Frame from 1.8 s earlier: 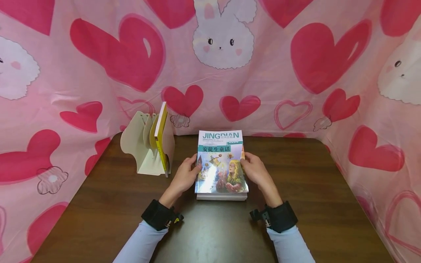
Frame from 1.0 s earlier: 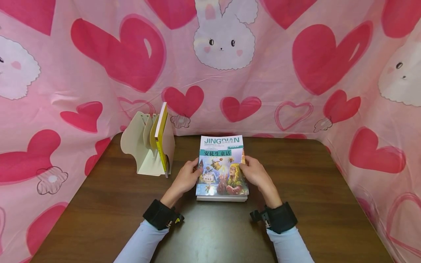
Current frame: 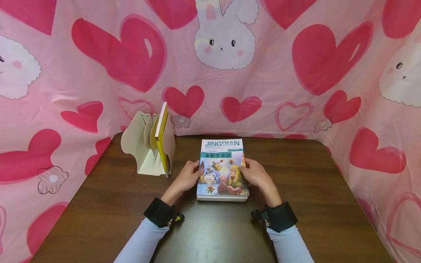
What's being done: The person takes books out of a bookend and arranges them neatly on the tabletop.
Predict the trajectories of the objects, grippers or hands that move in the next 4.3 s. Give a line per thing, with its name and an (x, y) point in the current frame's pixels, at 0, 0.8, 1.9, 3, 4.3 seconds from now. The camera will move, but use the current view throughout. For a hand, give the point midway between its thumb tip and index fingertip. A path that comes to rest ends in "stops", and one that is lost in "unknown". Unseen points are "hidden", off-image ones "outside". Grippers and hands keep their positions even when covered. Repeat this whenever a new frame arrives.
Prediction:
left hand: (201, 166) (201, 166) (198, 173) (165, 165) (164, 156)
right hand: (241, 165) (241, 166) (243, 161) (232, 163) (232, 165)

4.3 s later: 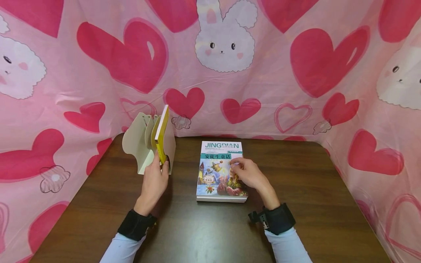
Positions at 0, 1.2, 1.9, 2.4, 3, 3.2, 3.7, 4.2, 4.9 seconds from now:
yellow book with lion cover: (163, 142) (162, 148) (161, 150) (158, 154) (155, 159) (154, 161) (154, 164) (154, 169) (154, 175)
left hand: (164, 157) (165, 161) (163, 161) (160, 168) (158, 175) (158, 177) (156, 183) (154, 187) (151, 188)

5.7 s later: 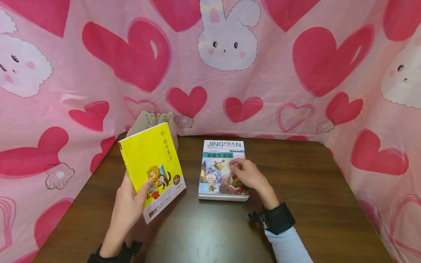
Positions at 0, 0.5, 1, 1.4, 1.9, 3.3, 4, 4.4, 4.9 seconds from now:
yellow book with lion cover: (153, 171) (158, 174) (163, 172) (171, 172) (180, 169) (201, 167) (208, 160) (211, 159) (215, 158)
left hand: (146, 174) (148, 172) (152, 171) (157, 170) (167, 166) (190, 162) (188, 160) (188, 160) (192, 160)
right hand: (230, 167) (227, 168) (225, 168) (223, 167) (222, 166) (220, 167) (227, 162) (230, 162) (234, 162)

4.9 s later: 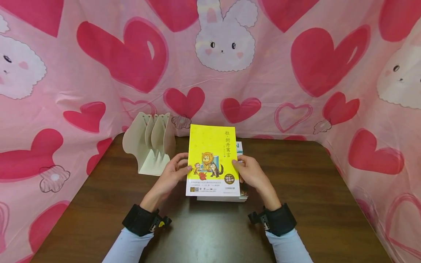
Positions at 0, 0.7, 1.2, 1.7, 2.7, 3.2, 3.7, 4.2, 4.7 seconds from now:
yellow book with lion cover: (213, 159) (218, 159) (220, 161) (222, 164) stops
left hand: (190, 162) (197, 162) (199, 164) (201, 166) stops
right hand: (232, 163) (237, 160) (238, 162) (240, 164) (241, 164) (242, 164) (242, 165) stops

